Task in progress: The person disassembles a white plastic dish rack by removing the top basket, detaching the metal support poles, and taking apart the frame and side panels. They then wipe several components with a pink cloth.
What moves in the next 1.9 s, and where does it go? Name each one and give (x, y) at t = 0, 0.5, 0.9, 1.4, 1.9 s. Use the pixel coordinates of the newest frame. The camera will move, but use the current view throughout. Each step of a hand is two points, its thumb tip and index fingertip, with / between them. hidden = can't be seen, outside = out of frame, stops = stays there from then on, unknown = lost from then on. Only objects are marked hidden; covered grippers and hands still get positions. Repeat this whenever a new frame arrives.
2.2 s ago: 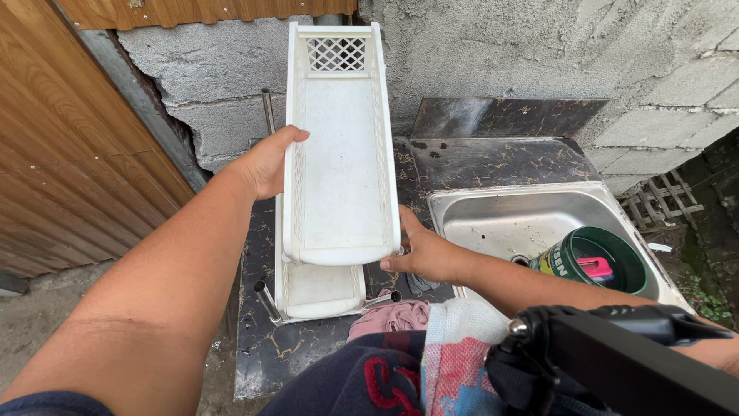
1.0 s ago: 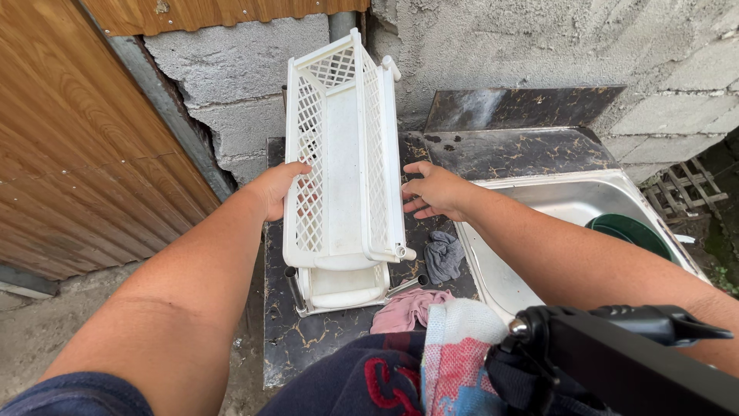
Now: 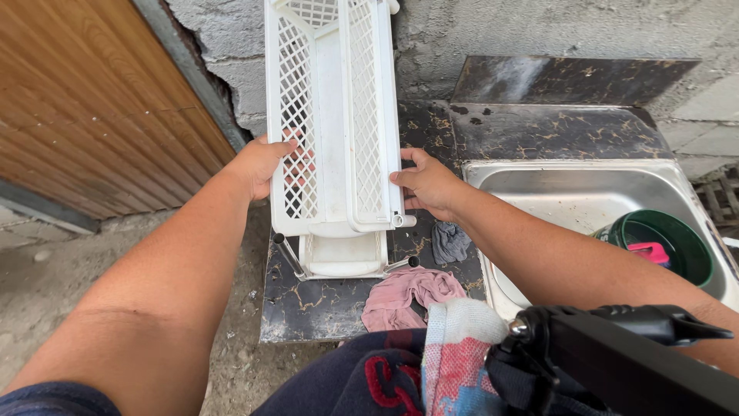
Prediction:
white plastic lattice basket: (333, 116) (319, 124) (327, 105) (324, 75) (329, 76)
left hand: (296, 146)/(302, 138) (280, 150)/(285, 140) (285, 129)/(292, 119) (276, 84)/(283, 81) (282, 81)/(290, 75)
right hand: (392, 176)/(394, 157) (383, 184)/(383, 167) (388, 165)/(385, 151) (390, 147)/(385, 150) (393, 153)/(385, 158)

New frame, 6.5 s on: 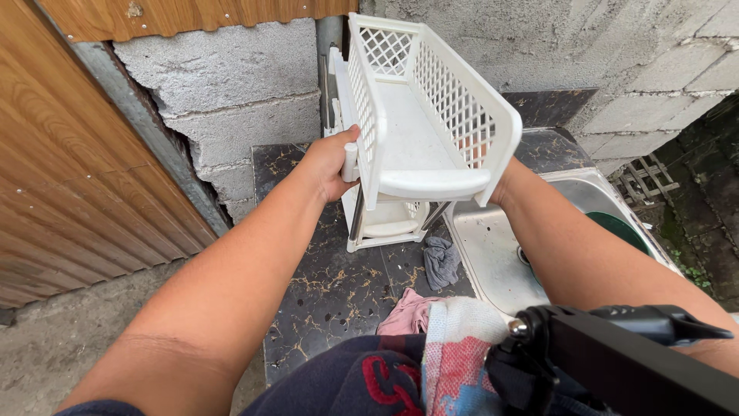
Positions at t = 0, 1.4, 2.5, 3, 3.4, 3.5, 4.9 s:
white plastic lattice basket: (418, 116) (430, 105) (434, 128) (466, 128) (456, 123) (454, 122) (383, 98)
white rack base with metal poles: (387, 217) (387, 217) (359, 176) (364, 146) (351, 143) (347, 145) (358, 190)
left hand: (357, 127)/(367, 133) (373, 124)/(374, 130) (344, 181)/(344, 184) (343, 166)/(345, 157) (346, 187)/(340, 174) (347, 196)/(339, 184) (257, 154)/(206, 128)
right hand: (447, 138)/(435, 141) (456, 154)/(450, 153) (471, 154)/(448, 160) (513, 140)/(478, 149) (532, 137)/(504, 146) (533, 136)/(507, 146) (475, 102)/(453, 103)

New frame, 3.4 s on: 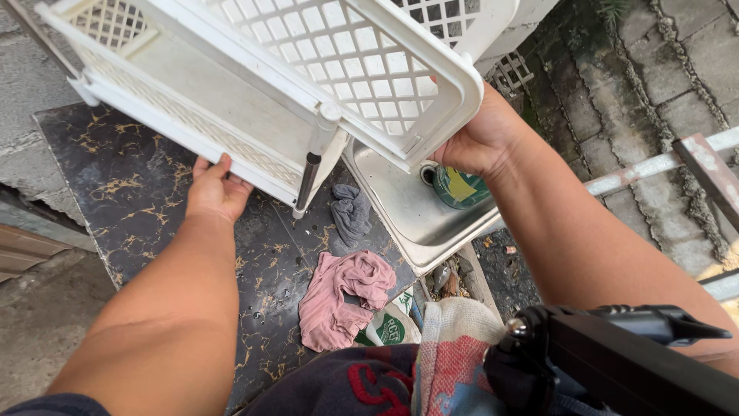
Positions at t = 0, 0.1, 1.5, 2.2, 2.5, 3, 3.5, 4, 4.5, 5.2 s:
white plastic lattice basket: (341, 58) (338, 57) (235, 32) (229, 28) (231, 33) (241, 43) (235, 48) (242, 50) (242, 47) (251, 53)
white rack base with metal poles: (208, 104) (204, 107) (239, 165) (252, 174) (255, 183) (248, 188) stops
left hand: (226, 161)/(212, 145) (230, 172)/(215, 158) (61, 144)/outside (110, 166)/(82, 149) (115, 170)/(79, 153) (107, 165)/(87, 150) (89, 159)/(80, 151) (89, 162)/(80, 157) (88, 165)/(75, 154) outside/(102, 150)
right hand: (433, 64)/(403, 81) (433, 62)/(406, 80) (358, 26)/(332, 30) (368, 19)/(341, 28) (375, 23)/(350, 46) (383, 52)/(361, 70) (381, 65)/(359, 75) (382, 66)/(357, 87) (383, 68)/(359, 86) (391, 71)/(364, 92)

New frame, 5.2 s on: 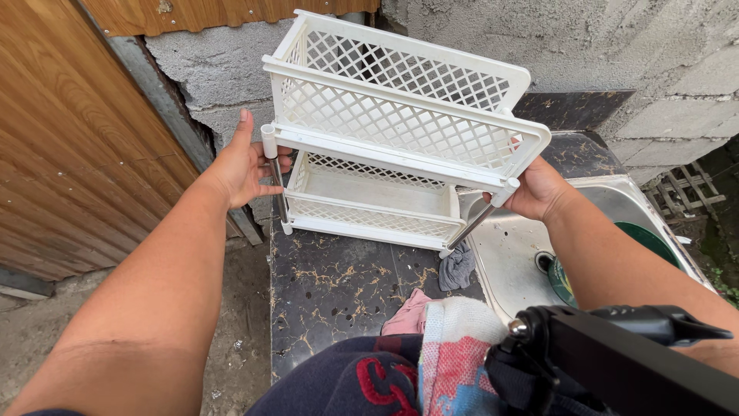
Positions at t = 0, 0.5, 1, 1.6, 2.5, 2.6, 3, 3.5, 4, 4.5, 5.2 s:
white plastic lattice basket: (401, 104) (398, 106) (399, 105) (402, 103) (400, 104) (400, 104) (404, 99) (387, 99) (375, 101) (368, 107) (356, 107)
white rack base with metal poles: (372, 202) (372, 202) (372, 202) (372, 202) (372, 202) (372, 202) (372, 202) (364, 194) (340, 200) (346, 205) (347, 217)
left hand: (242, 111)/(288, 152) (270, 117)/(287, 141) (269, 123)/(285, 132) (272, 116)/(281, 115) (270, 121)/(282, 122) (272, 121)/(291, 130) (273, 104)/(275, 126) (385, 122)/(341, 146) (356, 152)/(316, 147) (348, 151)/(310, 144) (325, 152)/(291, 143)
right hand: (511, 132)/(483, 146) (509, 135)/(482, 148) (511, 133)/(483, 144) (518, 133)/(489, 138) (518, 135)/(490, 142) (517, 134)/(487, 142) (523, 132)/(481, 155) (507, 150)/(466, 159) (460, 181)/(426, 184) (492, 171)/(479, 157) (464, 175)/(451, 167)

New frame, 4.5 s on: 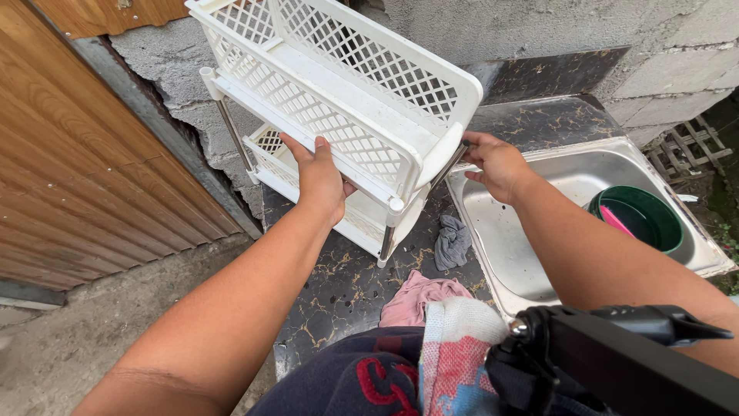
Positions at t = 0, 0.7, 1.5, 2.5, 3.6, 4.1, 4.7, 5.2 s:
white plastic lattice basket: (337, 92) (323, 94) (332, 101) (328, 102) (377, 113) (369, 119) (352, 98) (351, 91)
white rack base with metal poles: (329, 196) (329, 208) (337, 217) (331, 209) (368, 218) (358, 244) (362, 200) (364, 192)
left hand: (321, 140)/(283, 137) (297, 143)/(264, 137) (299, 148)/(266, 142) (293, 167)/(285, 165) (368, 246)/(361, 250) (311, 215)/(307, 222) (292, 231)/(285, 218) (324, 230)/(312, 231)
right hand: (474, 148)/(461, 135) (444, 155)/(430, 148) (440, 163)/(430, 148) (437, 123)/(417, 139) (462, 155)/(443, 169) (412, 215)/(385, 225) (473, 135)/(467, 138) (459, 96)/(454, 75)

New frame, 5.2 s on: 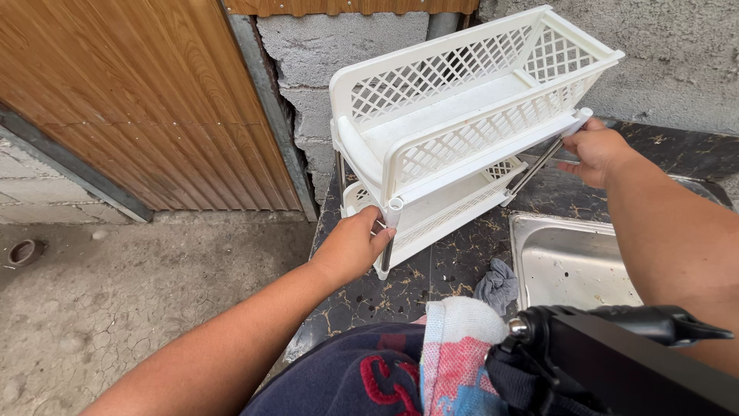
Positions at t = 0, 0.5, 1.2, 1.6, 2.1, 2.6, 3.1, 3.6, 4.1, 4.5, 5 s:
white plastic lattice basket: (462, 110) (464, 69) (477, 72) stops
white rack base with metal poles: (439, 208) (433, 176) (441, 162) (436, 172) stops
pink cloth: (420, 320) (420, 320) (420, 320) (420, 320) (420, 320) (472, 328) (474, 323) (500, 116) (411, 121) (555, 117) (552, 175)
left hand: (391, 232)/(377, 229) (345, 155)/(345, 153) (369, 105)/(353, 122) (373, 115)/(351, 123) (382, 134)/(360, 128) (384, 140)/(359, 129) (366, 140)/(362, 142) (363, 101)/(346, 74) (382, 91)/(379, 85) (383, 90)/(380, 87) (355, 50)/(358, 60)
right hand: (563, 141)/(563, 118) (569, 126)/(557, 132) (596, 141)/(571, 155) (492, 307)/(494, 287) (490, 307)/(492, 288) (448, 349)/(448, 318) (484, 335)/(478, 318) (525, 117)/(515, 89) (430, 88)/(423, 42) (588, 88)/(598, 51) (596, 169)/(613, 151)

